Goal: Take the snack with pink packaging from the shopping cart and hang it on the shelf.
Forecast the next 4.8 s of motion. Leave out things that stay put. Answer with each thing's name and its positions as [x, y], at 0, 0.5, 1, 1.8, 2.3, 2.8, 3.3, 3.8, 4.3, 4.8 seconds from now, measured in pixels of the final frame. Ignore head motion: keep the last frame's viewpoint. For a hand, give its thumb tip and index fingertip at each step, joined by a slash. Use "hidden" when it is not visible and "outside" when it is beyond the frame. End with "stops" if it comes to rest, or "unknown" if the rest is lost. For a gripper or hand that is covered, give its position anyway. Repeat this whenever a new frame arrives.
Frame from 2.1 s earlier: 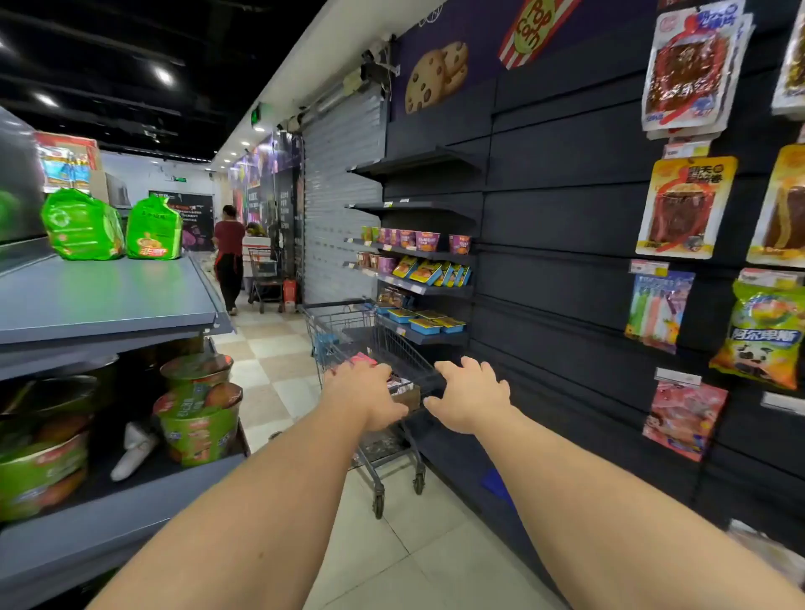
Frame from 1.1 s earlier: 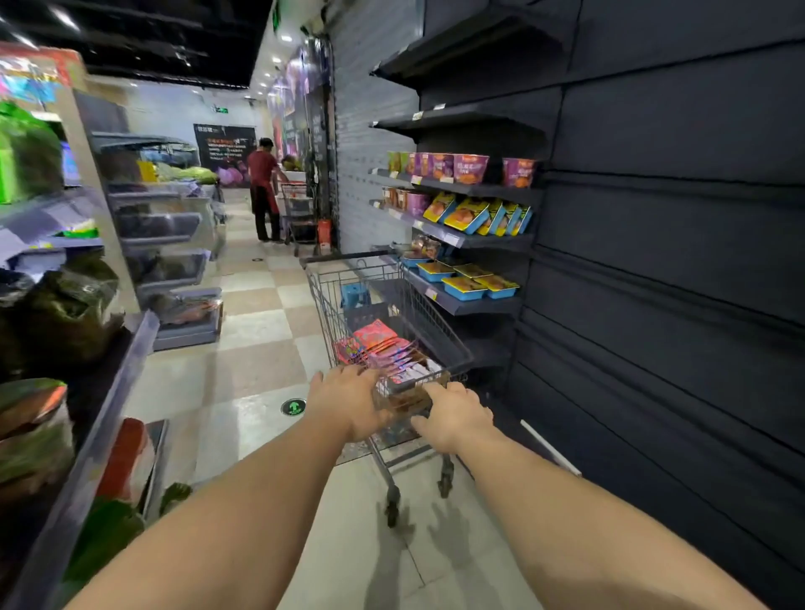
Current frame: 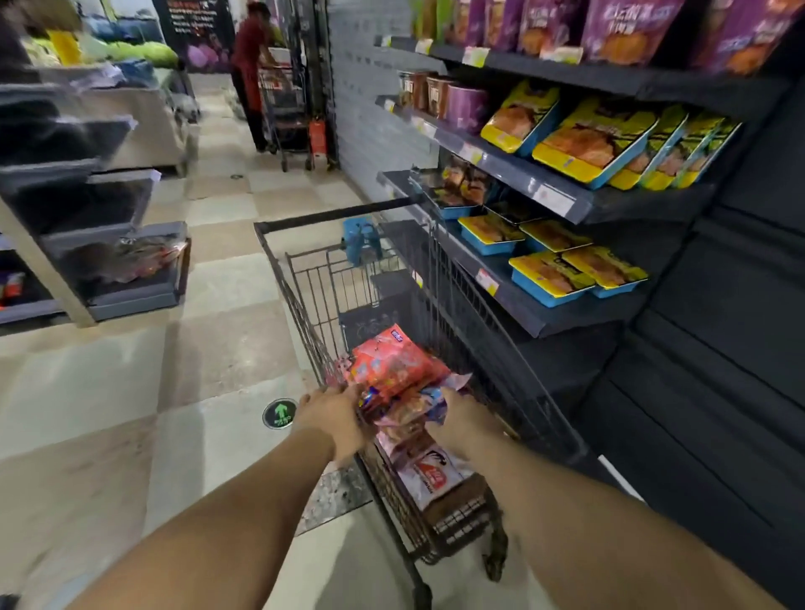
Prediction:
pink candy packet: [385, 361] [385, 361] [380, 367] [391, 385] [388, 386] [434, 370] outside hidden hidden hidden
pink candy packet: hidden hidden hidden [375, 359] [371, 360] [389, 342] [656, 496] outside outside hidden
left hand: [378, 424]/[362, 388] [380, 357]/[378, 333] [377, 356]/[373, 354] [380, 359]/[366, 368] [382, 357]/[371, 352] [424, 336]/[416, 338] [732, 528]/[714, 519] outside outside unknown
right hand: [425, 419]/[444, 385] [426, 366]/[446, 358] [393, 381]/[400, 389] [398, 383]/[399, 392] [397, 383]/[399, 394] [443, 360]/[449, 374] outside unknown

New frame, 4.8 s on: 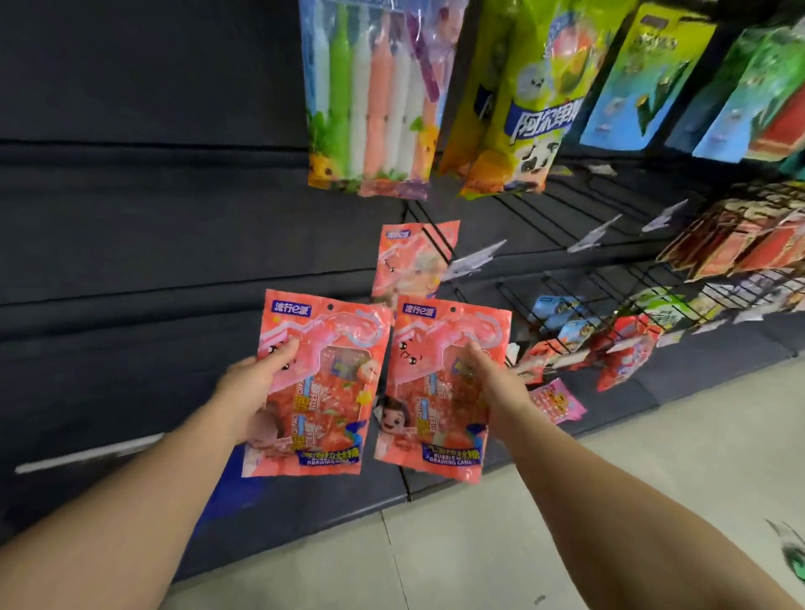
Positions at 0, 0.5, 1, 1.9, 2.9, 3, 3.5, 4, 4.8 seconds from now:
pink candy packet: [441, 387] [466, 354] [465, 348] [456, 309] hidden hidden hidden hidden hidden
pink candy packet: [317, 386] [397, 388] [407, 390] [440, 381] [480, 331] [482, 330] [460, 308] [439, 313] hidden
left hand: [310, 331]/[298, 357] [367, 337]/[338, 364] [381, 344]/[352, 372] [413, 341]/[382, 367] [453, 279]/[414, 318] [454, 278]/[413, 319] [422, 303]/[400, 323] [288, 417]/[239, 386] unknown
right hand: [463, 341]/[462, 369] [477, 306]/[468, 331] [476, 305]/[466, 330] [465, 285]/[459, 314] [471, 277]/[473, 287] [472, 278]/[474, 288] [468, 282]/[478, 288] [303, 410]/[299, 357] unknown

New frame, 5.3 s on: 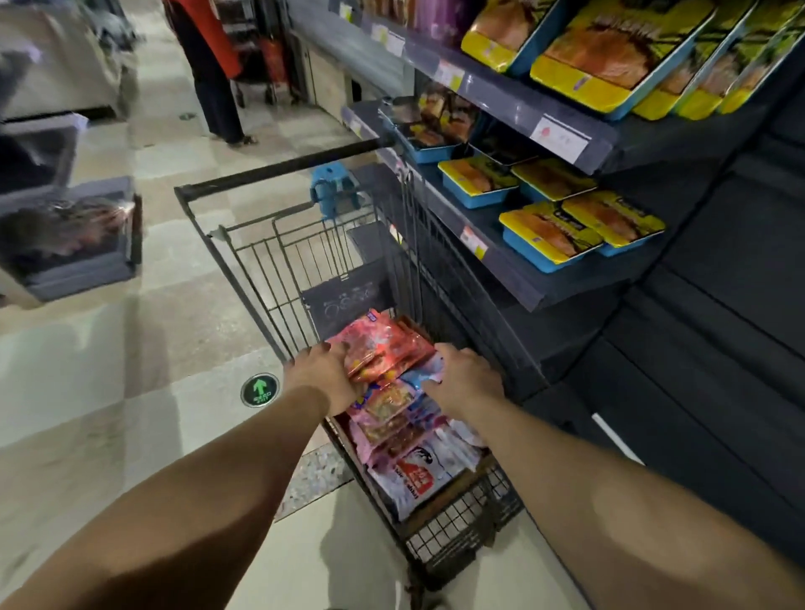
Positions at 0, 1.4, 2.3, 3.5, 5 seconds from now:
pink candy packet: [371, 346] [372, 368] [440, 366] hidden hidden
pink candy packet: hidden [359, 345] [403, 318] hidden hidden
left hand: [362, 382]/[343, 343] [367, 326]/[362, 332] [437, 303]/[439, 306] unknown
right hand: [419, 382]/[437, 344] [394, 372]/[407, 377] [476, 361]/[475, 376] unknown

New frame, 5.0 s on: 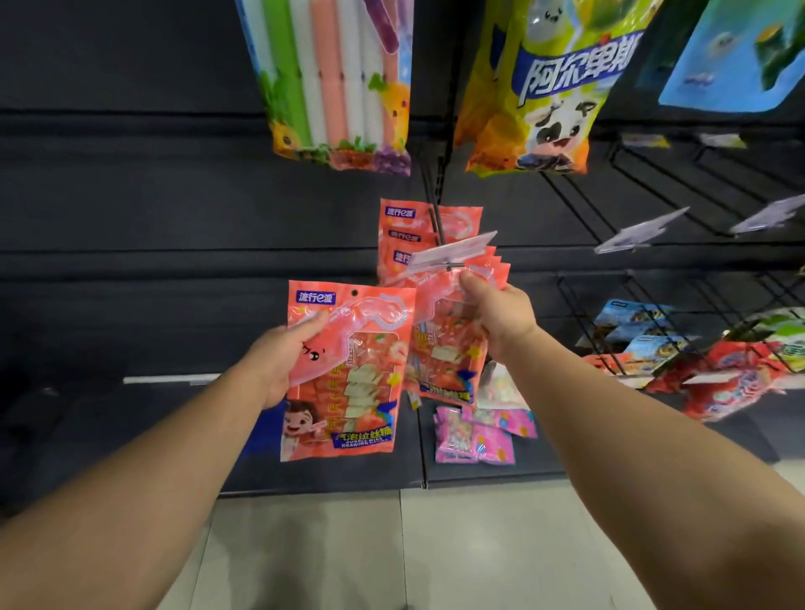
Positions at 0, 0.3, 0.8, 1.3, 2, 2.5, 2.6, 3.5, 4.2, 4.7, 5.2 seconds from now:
pink candy packet: [453, 330] [452, 329] [437, 287] hidden hidden hidden hidden hidden hidden hidden hidden
pink candy packet: [346, 371] [347, 379] [382, 370] [436, 333] [436, 330] [433, 332] [435, 335] [452, 294] stops
left hand: [334, 316]/[337, 330] [334, 323]/[338, 337] [372, 318]/[374, 333] [428, 270]/[423, 297] [418, 276]/[416, 296] [422, 269]/[413, 293] [422, 271]/[414, 298] [258, 388]/[229, 351] outside outside outside
right hand: [459, 276]/[458, 285] [458, 271]/[459, 285] [486, 282]/[497, 299] [471, 266]/[475, 278] [469, 260]/[471, 268] [467, 260]/[468, 269] [469, 265]/[468, 277] [282, 386]/[294, 337] outside outside outside

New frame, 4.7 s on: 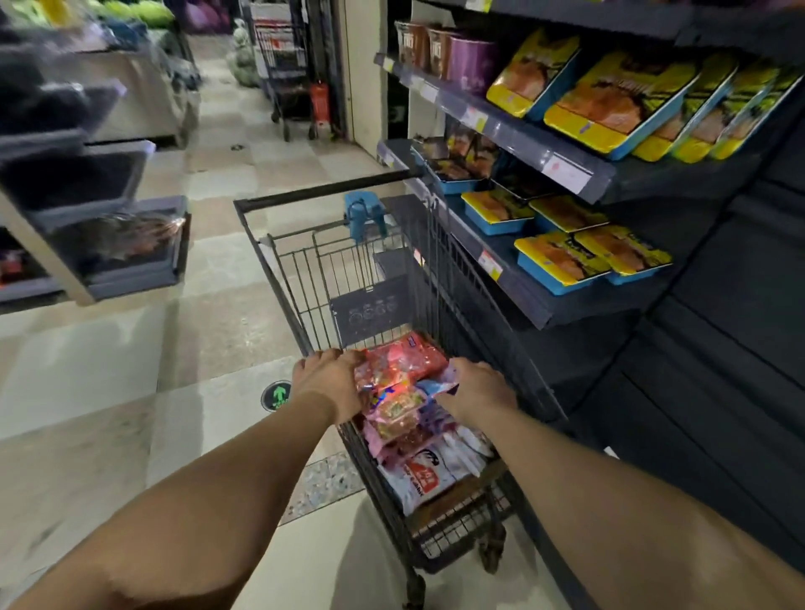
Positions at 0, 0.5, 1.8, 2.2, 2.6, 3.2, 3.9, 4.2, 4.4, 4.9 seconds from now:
pink candy packet: [396, 360] [396, 360] [408, 383] [409, 369] [459, 363] hidden hidden hidden hidden hidden
pink candy packet: hidden hidden [386, 369] [383, 352] [436, 311] outside hidden hidden hidden hidden
left hand: [367, 394]/[358, 351] [386, 350]/[382, 331] [403, 349]/[397, 345] [413, 337]/[408, 340] [460, 294]/[458, 296] outside unknown
right hand: [433, 393]/[452, 362] [445, 346]/[464, 337] [442, 376]/[454, 385] [444, 365]/[444, 365] [494, 357]/[495, 368] unknown

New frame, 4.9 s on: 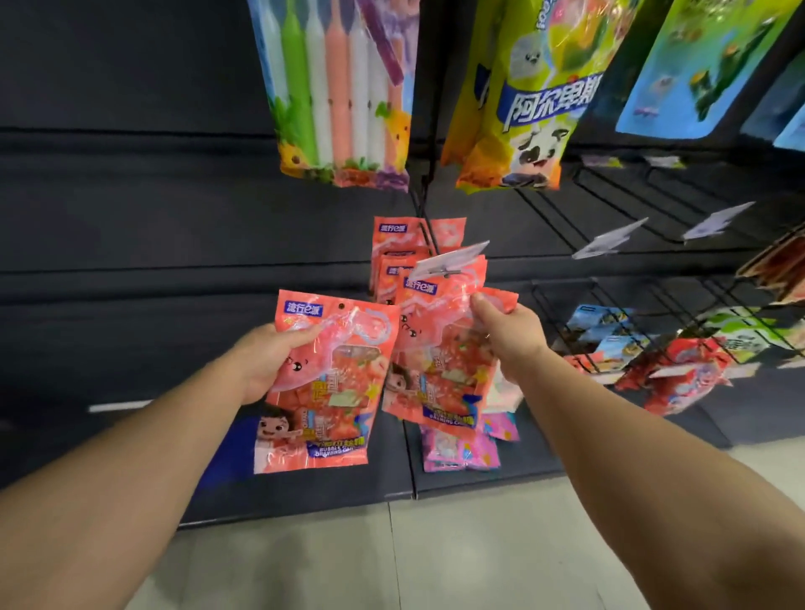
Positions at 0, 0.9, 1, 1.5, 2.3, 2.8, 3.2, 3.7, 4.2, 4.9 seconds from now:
pink candy packet: [448, 350] [448, 335] [448, 336] [440, 305] hidden hidden hidden hidden hidden hidden
pink candy packet: [327, 381] [360, 386] [362, 386] [383, 378] [434, 329] [430, 323] [424, 315] [424, 315] hidden hidden
left hand: [326, 330]/[327, 339] [363, 335]/[356, 344] [362, 337]/[356, 345] [384, 330]/[378, 338] [423, 279]/[407, 290] [418, 272]/[401, 285] [398, 320]/[363, 316] [85, 478]/[51, 431] outside outside
right hand: [471, 298]/[468, 309] [456, 275]/[458, 283] [460, 275]/[462, 283] [472, 279]/[483, 297] [466, 271]/[464, 282] [460, 265]/[462, 275] [454, 314]/[475, 314] [109, 456]/[136, 390] outside outside

